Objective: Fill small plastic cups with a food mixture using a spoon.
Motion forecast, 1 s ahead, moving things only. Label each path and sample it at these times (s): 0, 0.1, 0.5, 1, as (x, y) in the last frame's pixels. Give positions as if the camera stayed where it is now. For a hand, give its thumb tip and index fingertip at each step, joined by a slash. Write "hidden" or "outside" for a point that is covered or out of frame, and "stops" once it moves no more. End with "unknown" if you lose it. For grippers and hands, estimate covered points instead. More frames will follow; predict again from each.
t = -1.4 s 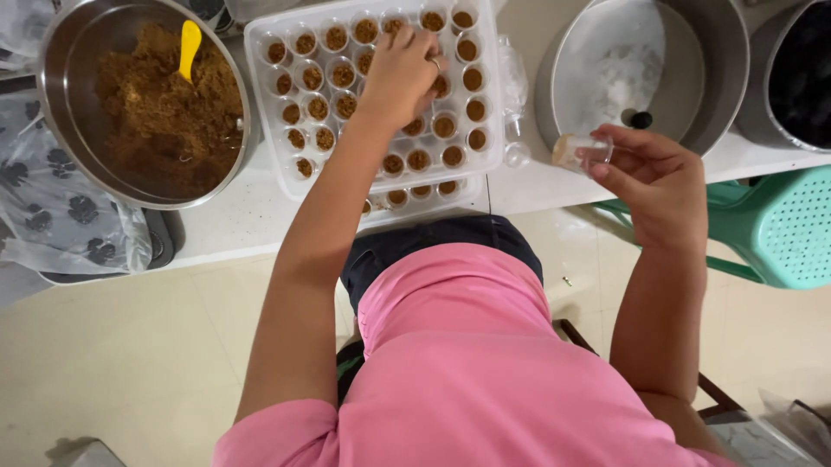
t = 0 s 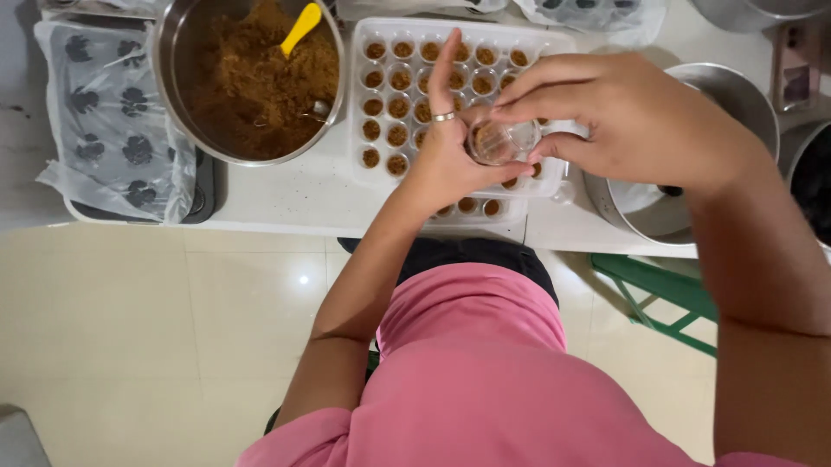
small clear plastic cup: (513, 136) (505, 135) (454, 70) (299, 25)
small plastic cup with brown mixture: (486, 141) (483, 140) (434, 94) (334, 52)
left hand: (530, 166)/(447, 38) (531, 159)/(437, 31) (470, 125)/(376, 3) (317, 20)/(350, 25)
right hand: (548, 142)/(489, 119) (545, 137)/(484, 118) (483, 76)/(426, 41) (331, 34)/(268, 1)

